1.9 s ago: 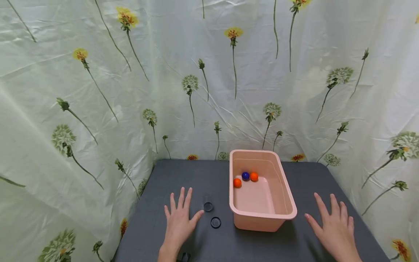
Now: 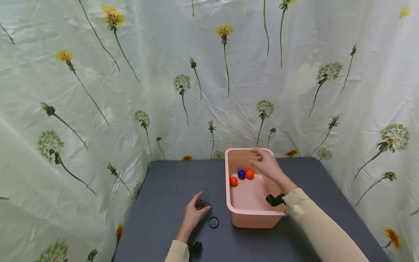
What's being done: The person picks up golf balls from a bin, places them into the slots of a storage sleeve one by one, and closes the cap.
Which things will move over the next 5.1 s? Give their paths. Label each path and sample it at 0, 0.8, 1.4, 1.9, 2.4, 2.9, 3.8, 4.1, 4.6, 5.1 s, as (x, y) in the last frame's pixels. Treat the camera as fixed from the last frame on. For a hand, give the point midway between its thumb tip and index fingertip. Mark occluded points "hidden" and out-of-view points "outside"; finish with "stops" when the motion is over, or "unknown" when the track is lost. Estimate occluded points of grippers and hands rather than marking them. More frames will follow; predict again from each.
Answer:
clear plastic sleeve: (205, 201) (203, 199) (204, 198) (204, 199) (204, 200) (204, 201) (205, 199) (206, 198) (209, 197) (212, 197)
orange golf ball: (250, 175) (250, 175) (250, 175) (250, 179) (250, 180) (253, 175) (248, 176) (245, 175) (236, 181) (230, 185)
right hand: (248, 157) (246, 170) (247, 176) (249, 181) (249, 183) (252, 178) (246, 179) (242, 179) (232, 184) (225, 188)

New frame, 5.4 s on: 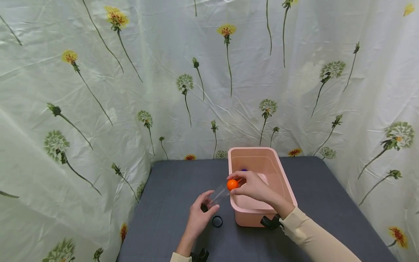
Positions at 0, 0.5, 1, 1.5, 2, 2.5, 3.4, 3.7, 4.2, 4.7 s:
clear plastic sleeve: (217, 196) (218, 198) (219, 198) (218, 197) (215, 195) (213, 194) stops
orange golf ball: (232, 185) (232, 188) (219, 199) (208, 206) (206, 205) (205, 204) stops
right hand: (227, 188) (226, 190) (228, 192) (229, 189) (233, 178) (235, 167) (237, 177) (236, 181) (237, 189) (241, 187)

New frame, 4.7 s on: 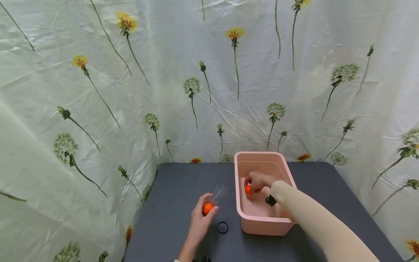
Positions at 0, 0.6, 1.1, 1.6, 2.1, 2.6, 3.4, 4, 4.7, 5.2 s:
clear plastic sleeve: (216, 199) (217, 199) (219, 200) (221, 200) (222, 201) stops
orange golf ball: (248, 189) (252, 188) (252, 184) (249, 184) (244, 189) (240, 191) (237, 194) (224, 204) (220, 207) (219, 207)
left hand: (213, 202) (215, 203) (216, 203) (218, 204) stops
right hand: (247, 193) (249, 191) (249, 187) (245, 186) (240, 190) (236, 193) (232, 195) (232, 196) (236, 187) (241, 173)

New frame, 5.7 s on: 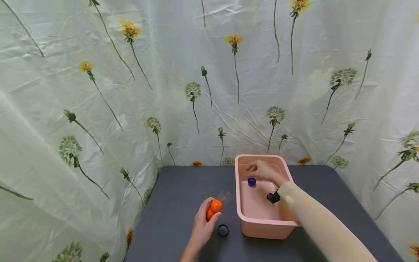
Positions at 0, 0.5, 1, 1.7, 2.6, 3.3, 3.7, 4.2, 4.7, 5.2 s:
blue golf ball: (252, 181) (250, 181) (250, 180) (252, 189) (258, 188) (257, 185) (255, 185) (250, 191) (241, 197) (228, 204)
right hand: (245, 174) (248, 179) (249, 182) (250, 192) (256, 191) (255, 187) (251, 187) (245, 192) (238, 198) (232, 199)

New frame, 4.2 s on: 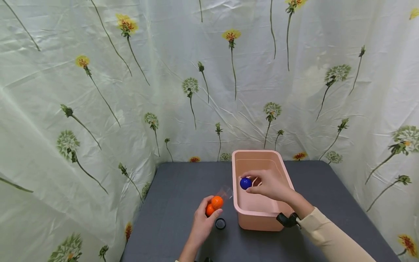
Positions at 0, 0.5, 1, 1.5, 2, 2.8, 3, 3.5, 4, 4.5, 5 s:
clear plastic sleeve: (219, 200) (221, 201) (219, 202) (208, 202) (192, 202) (182, 206) (182, 206) (187, 205) (196, 207) stops
black round cap: (221, 223) (221, 223) (221, 223) (221, 223) (221, 223) (221, 223) (219, 224) (219, 226) (219, 227) (218, 226) (212, 218)
orange golf ball: (210, 210) (212, 211) (211, 211) (203, 210) (190, 210) (183, 214) (183, 213) (187, 213) (196, 215) stops
orange golf ball: (217, 202) (219, 204) (217, 204) (208, 202) (192, 202) (181, 206) (182, 206) (187, 205) (196, 208) stops
blue golf ball: (245, 183) (238, 189) (225, 197) (214, 194) (194, 192) (179, 196) (178, 196) (185, 195) (196, 198) stops
left hand: (217, 205) (219, 205) (218, 206) (209, 203) (193, 202) (181, 205) (182, 205) (187, 205) (198, 207) stops
right hand: (242, 186) (235, 192) (229, 193) (226, 195) (211, 214) (213, 226) (214, 225) (215, 229) (215, 230) (213, 230) (206, 221)

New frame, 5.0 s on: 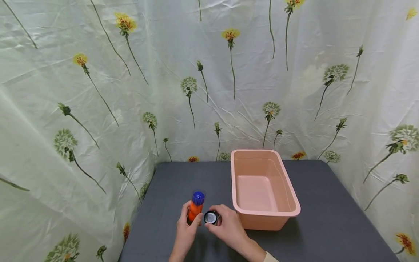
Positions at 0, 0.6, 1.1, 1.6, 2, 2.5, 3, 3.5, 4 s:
clear plastic sleeve: (196, 207) (204, 210) (215, 211) (218, 213) (219, 214) (221, 215) (216, 212) (215, 206) (214, 205)
black round cap: (211, 218) (223, 199) (232, 196) (234, 201) (234, 203) (235, 205) (228, 202) (214, 195) (213, 197)
orange golf ball: (192, 215) (200, 217) (209, 218) (211, 220) (213, 221) (214, 222) (210, 218) (216, 213) (216, 212)
orange golf ball: (196, 207) (204, 210) (214, 212) (218, 213) (219, 214) (220, 215) (215, 212) stops
blue golf ball: (198, 198) (209, 201) (221, 204) (225, 206) (226, 208) (227, 209) (221, 206) (214, 202) (214, 204)
left hand: (197, 208) (206, 210) (216, 213) (219, 215) (220, 216) (221, 218) (217, 214) (217, 209) (217, 210)
right hand: (205, 220) (217, 202) (223, 198) (225, 207) (225, 209) (225, 209) (219, 207) (228, 201) (266, 196)

